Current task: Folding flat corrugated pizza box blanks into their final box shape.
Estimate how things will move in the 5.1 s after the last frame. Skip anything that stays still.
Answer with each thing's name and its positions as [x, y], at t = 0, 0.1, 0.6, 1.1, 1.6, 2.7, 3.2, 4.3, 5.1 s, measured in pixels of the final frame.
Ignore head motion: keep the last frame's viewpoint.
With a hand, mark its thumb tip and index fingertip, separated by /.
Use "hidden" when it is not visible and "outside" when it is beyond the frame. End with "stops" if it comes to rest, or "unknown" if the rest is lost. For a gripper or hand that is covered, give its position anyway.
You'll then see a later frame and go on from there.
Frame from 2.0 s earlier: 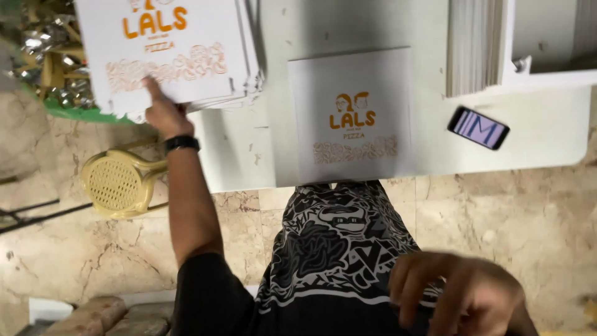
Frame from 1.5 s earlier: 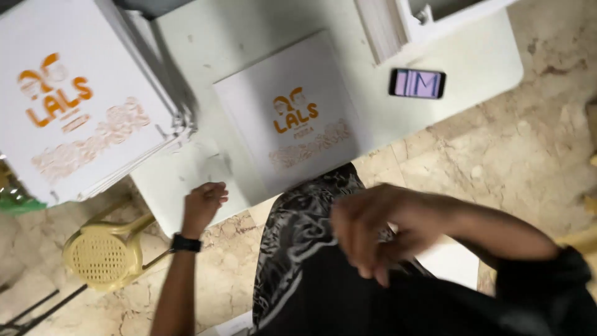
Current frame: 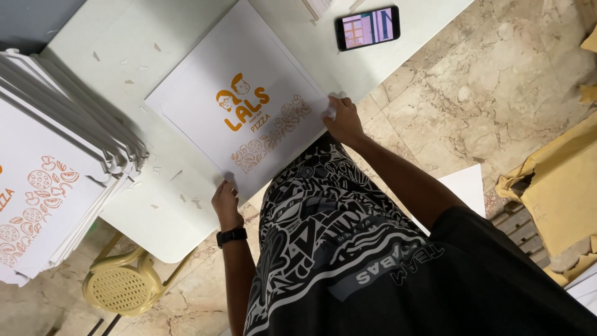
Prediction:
bunch of white LALS pizza box blanks: [241, 101] [241, 101] [241, 104] [242, 98] [266, 131] [246, 109] [247, 111] [245, 114] [252, 109]
left hand: [234, 183]/[227, 183] [233, 185]/[227, 183] [228, 184]/[221, 183] [227, 160]/[224, 160] [244, 177]/[230, 172] [286, 161]/[293, 166] [287, 161]/[296, 162] [289, 159]/[297, 169] [325, 125]/[288, 85]
right hand: [325, 118]/[330, 98] [324, 118]/[329, 97] [324, 100]/[331, 91] [311, 90]/[312, 76] [324, 96]/[326, 83] [326, 116]/[326, 87] [297, 152]/[260, 115] [291, 140]/[267, 115] [329, 139]/[340, 143]

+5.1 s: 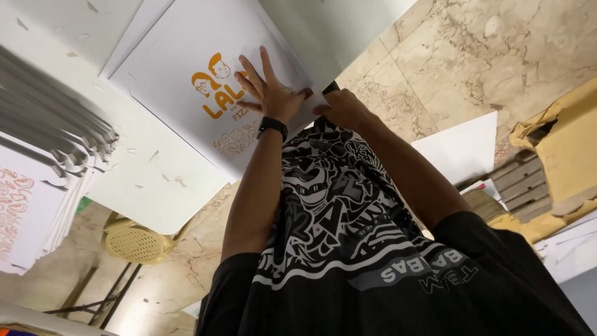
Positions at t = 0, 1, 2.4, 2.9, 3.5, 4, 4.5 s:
left hand: [308, 94]/[260, 49] [300, 114]/[273, 52] [302, 110]/[271, 50] [232, 174]/[212, 168] [226, 158]/[228, 172] [233, 168]/[234, 175] [236, 164]/[243, 174]
right hand: [313, 110]/[328, 114] [311, 102]/[315, 124] [310, 111]/[317, 110] [313, 120]/[322, 92] [231, 167]/[250, 161] [235, 167]/[247, 161] [228, 161]/[239, 165]

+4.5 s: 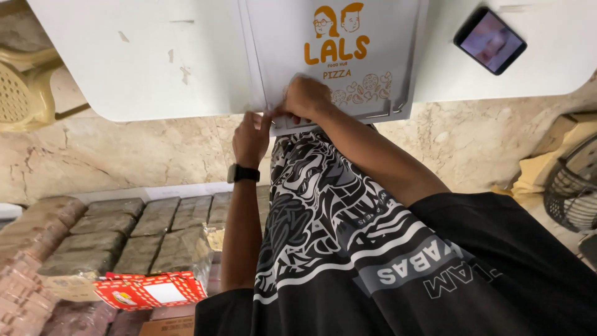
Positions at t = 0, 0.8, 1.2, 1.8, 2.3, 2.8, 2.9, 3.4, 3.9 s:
left hand: [273, 111]/[263, 122] [287, 124]/[294, 144] [287, 121]/[294, 145] [289, 122]/[299, 128] [290, 124]/[295, 141] [277, 123]/[270, 128] [274, 124]/[271, 129] [280, 118]/[286, 124] [279, 117]/[288, 123]
right hand: [276, 104]/[289, 117] [276, 119]/[289, 123] [296, 125]/[304, 126] [285, 111]/[294, 120] [282, 118]/[288, 123] [279, 121]/[292, 125] [277, 121]/[291, 124] [279, 121]/[289, 124] [275, 116]/[285, 120]

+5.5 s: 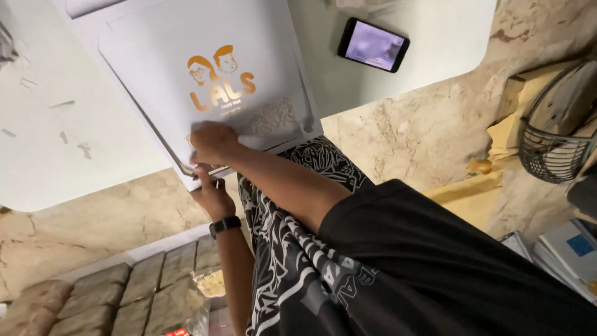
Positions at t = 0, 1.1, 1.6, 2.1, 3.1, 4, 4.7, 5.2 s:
bunch of white LALS pizza box blanks: [213, 82] [147, 212] [216, 75] [191, 75] [183, 81] [204, 74] [199, 80] [203, 76]
right hand: [191, 157]/[204, 155] [280, 144]/[274, 127] [282, 130]/[279, 134] [282, 137]/[289, 142] [287, 137]/[292, 136] [201, 168]/[222, 164] [189, 174]/[203, 168] [191, 169]/[206, 161]

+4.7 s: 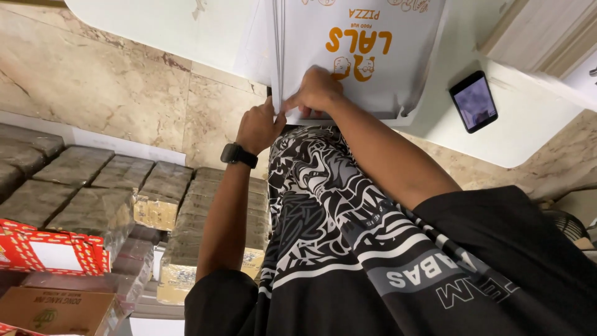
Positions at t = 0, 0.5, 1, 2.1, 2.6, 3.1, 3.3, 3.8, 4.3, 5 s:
bunch of white LALS pizza box blanks: [356, 35] [353, 35] [359, 32] [360, 34] [361, 32] [361, 34] [365, 35] [362, 34] [341, 29] [344, 21]
white cardboard trim frame: hidden hidden hidden hidden hidden hidden hidden [365, 38] [350, 33] [361, 29]
left hand: [282, 115]/[274, 113] [283, 110]/[272, 117] [281, 102]/[271, 107] [291, 101]/[294, 127] [294, 106]/[296, 126] [299, 137]/[295, 145] [314, 141]/[308, 146] [295, 105]/[294, 119] [293, 108]/[262, 99] [275, 122]/[279, 95]
right hand: [283, 105]/[301, 109] [285, 101]/[301, 104] [291, 100]/[305, 106] [281, 93]/[292, 99] [282, 91]/[294, 97] [283, 91]/[294, 99] [276, 91]/[291, 100] [386, 104]/[391, 99] [385, 142]/[402, 119] [392, 133]/[400, 114]

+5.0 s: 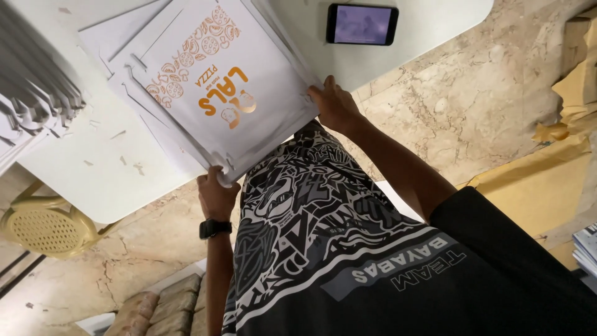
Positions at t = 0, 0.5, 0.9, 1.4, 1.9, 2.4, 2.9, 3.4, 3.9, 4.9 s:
white cardboard trim frame: [220, 84] [221, 84] [214, 75] [198, 64] [166, 111] [168, 119] [214, 93] [222, 96] [223, 91] [220, 86]
left hand: [235, 185]/[221, 168] [237, 185]/[222, 176] [197, 172]/[176, 165] [159, 144]/[132, 137] [72, 219]/[50, 196] [51, 212]/[7, 201] [225, 192]/[214, 187] [233, 188]/[223, 179] [225, 193]/[207, 172] [131, 71]/[119, 53]
right hand: [322, 113]/[312, 96] [322, 113]/[311, 98] [319, 105]/[304, 82] [308, 55]/[298, 46] [310, 54]/[343, 46] [313, 37]/[322, 25] [313, 131]/[318, 127] [319, 124]/[317, 121] [329, 129]/[318, 112] [326, 127]/[312, 113]

